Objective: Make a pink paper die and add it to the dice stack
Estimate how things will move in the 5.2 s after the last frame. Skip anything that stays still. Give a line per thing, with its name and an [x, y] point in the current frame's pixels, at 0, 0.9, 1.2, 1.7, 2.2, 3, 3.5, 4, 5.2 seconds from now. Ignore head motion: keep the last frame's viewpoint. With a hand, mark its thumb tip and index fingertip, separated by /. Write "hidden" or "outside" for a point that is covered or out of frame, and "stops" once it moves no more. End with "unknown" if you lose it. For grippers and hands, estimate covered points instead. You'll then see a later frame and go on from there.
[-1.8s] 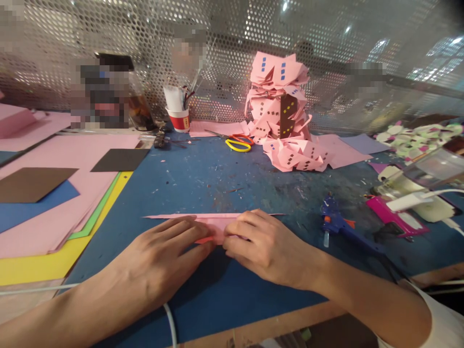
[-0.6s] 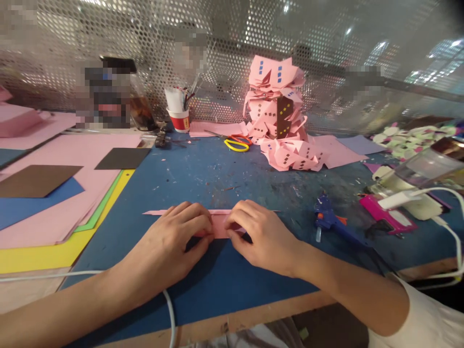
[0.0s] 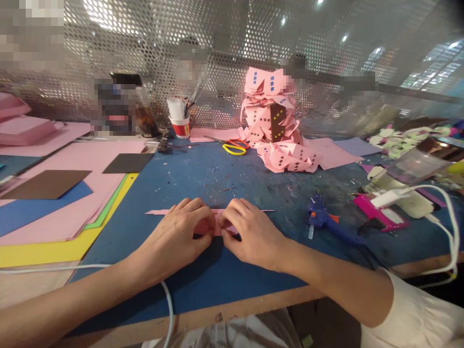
folded pink paper: [216, 221] [213, 222] [213, 222] [213, 222] [214, 222] [215, 223] [214, 222] [215, 222] [199, 220]
left hand: [203, 230]/[212, 231] [186, 233]/[203, 231] [185, 232]/[203, 231] [201, 227]/[207, 231] [188, 232]/[204, 232] [200, 225]/[208, 231] [203, 224]/[211, 226] [204, 222]/[211, 225] [191, 211]/[194, 212]
right hand: [227, 230]/[224, 228] [229, 230]/[225, 228] [229, 231]/[225, 228] [230, 230]/[224, 228] [240, 231]/[226, 228] [233, 212]/[230, 214] [234, 209]/[231, 209] [235, 208]/[234, 209] [247, 187]/[242, 188]

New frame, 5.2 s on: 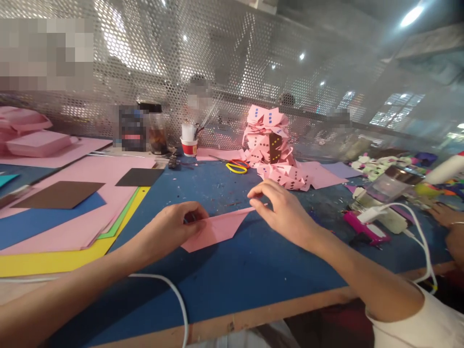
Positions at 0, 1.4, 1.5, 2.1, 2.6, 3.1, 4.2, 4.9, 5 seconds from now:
folded pink paper: [213, 230] [206, 229] [205, 229] [196, 208] [190, 192] [187, 184] [199, 194] stops
red and yellow scissors: [233, 165] [231, 167] [231, 166] [274, 185] [252, 219] [248, 227] [244, 232] stops
left hand: [204, 222]/[205, 223] [200, 222]/[201, 223] [200, 221]/[201, 223] [193, 204]/[191, 203] [188, 188]/[186, 185] [183, 184]/[182, 178] [192, 193]/[190, 188] stops
right hand: [256, 200]/[252, 201] [234, 171]/[237, 166] [233, 169]/[236, 167] [255, 192]/[253, 190] [243, 229]/[247, 233] [242, 230]/[255, 235] [239, 234]/[251, 241] stops

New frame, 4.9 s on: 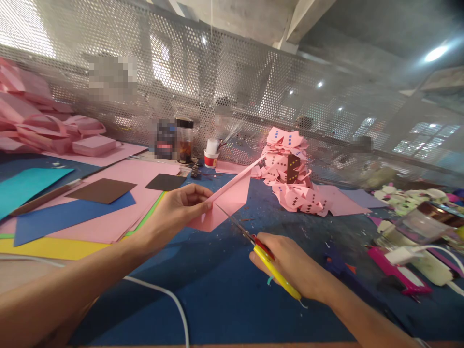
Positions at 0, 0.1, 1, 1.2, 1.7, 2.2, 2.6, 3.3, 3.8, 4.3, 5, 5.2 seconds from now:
folded pink paper: [221, 206] [221, 206] [220, 206] [220, 206] [220, 206] [220, 207] [220, 207] [220, 206] [219, 206] [219, 205] [218, 207] [221, 221]
red and yellow scissors: [261, 250] [261, 250] [261, 251] [260, 250] [260, 251] [260, 250] [260, 249] [259, 249] [257, 247] [259, 249] [273, 216] [264, 199]
left hand: [217, 202]/[214, 198] [217, 201]/[214, 198] [216, 203]/[213, 198] [216, 203]/[213, 199] [216, 203]/[213, 199] [216, 202]/[214, 199] [216, 202]/[213, 199] [218, 203]/[214, 200] [216, 201]/[213, 199] [215, 203]/[213, 198] [214, 204]/[212, 200] [221, 219]/[218, 215]
right hand: [257, 252]/[268, 261] [257, 252]/[268, 261] [256, 252]/[266, 261] [256, 252]/[265, 261] [256, 252]/[265, 262] [256, 251]/[266, 264] [257, 252]/[266, 263] [259, 252]/[265, 261] [256, 250]/[266, 258] [261, 255]/[267, 262] [269, 219]/[278, 220] [262, 202]/[267, 199]

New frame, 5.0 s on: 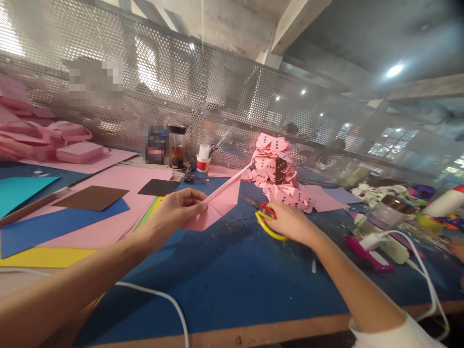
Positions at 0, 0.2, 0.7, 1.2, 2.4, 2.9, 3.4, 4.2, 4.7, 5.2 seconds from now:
folded pink paper: [214, 207] [218, 219] [219, 233] [225, 240] [227, 252] stops
red and yellow scissors: [264, 214] [255, 199] [248, 194] stops
left hand: [211, 204]/[208, 202] [217, 218]/[214, 215] [220, 230]/[218, 227] [224, 235]/[220, 230] [218, 252]/[225, 260] [215, 250]/[226, 257] [218, 249]/[226, 256] [217, 248]/[226, 252] stops
right hand: [261, 217]/[269, 217] [254, 202]/[259, 199] [257, 184]/[256, 181] [235, 260]/[235, 251] [236, 257]/[236, 259] [237, 253]/[234, 255] [236, 255]/[237, 256] [238, 253]/[240, 258] stops

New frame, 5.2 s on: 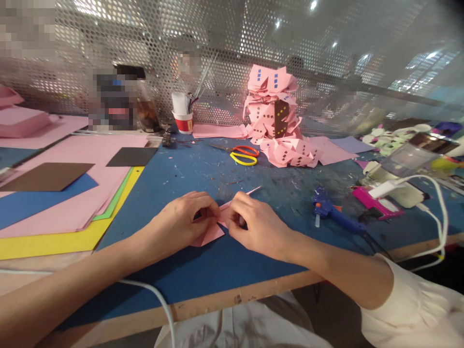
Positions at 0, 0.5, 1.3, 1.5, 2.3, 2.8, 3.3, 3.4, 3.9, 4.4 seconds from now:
left hand: [204, 218]/[217, 219] [208, 217]/[217, 219] stops
right hand: [232, 220]/[235, 225] [231, 220]/[234, 225] [231, 221]/[234, 225] [231, 221]/[233, 224] [230, 220]/[234, 223] [230, 222]/[222, 223] [230, 224]/[222, 226] [232, 224]/[223, 226] [238, 227]/[229, 230] [240, 230]/[231, 233]

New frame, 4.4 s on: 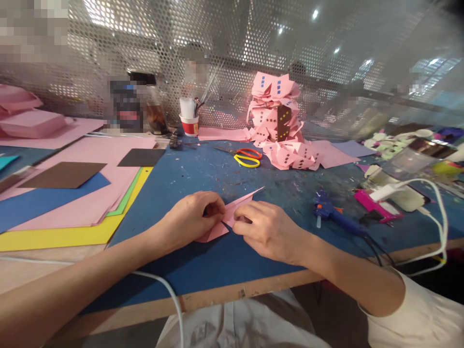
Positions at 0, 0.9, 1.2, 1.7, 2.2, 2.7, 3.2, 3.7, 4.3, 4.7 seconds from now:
right hand: [244, 228]/[235, 231] [246, 224]/[235, 229] [247, 223]/[237, 229] [247, 224]/[237, 229] [247, 223]/[237, 228] [244, 224]/[227, 224] [242, 222]/[226, 222] [245, 224]/[235, 230] [248, 220]/[238, 227] [246, 207]/[238, 204]

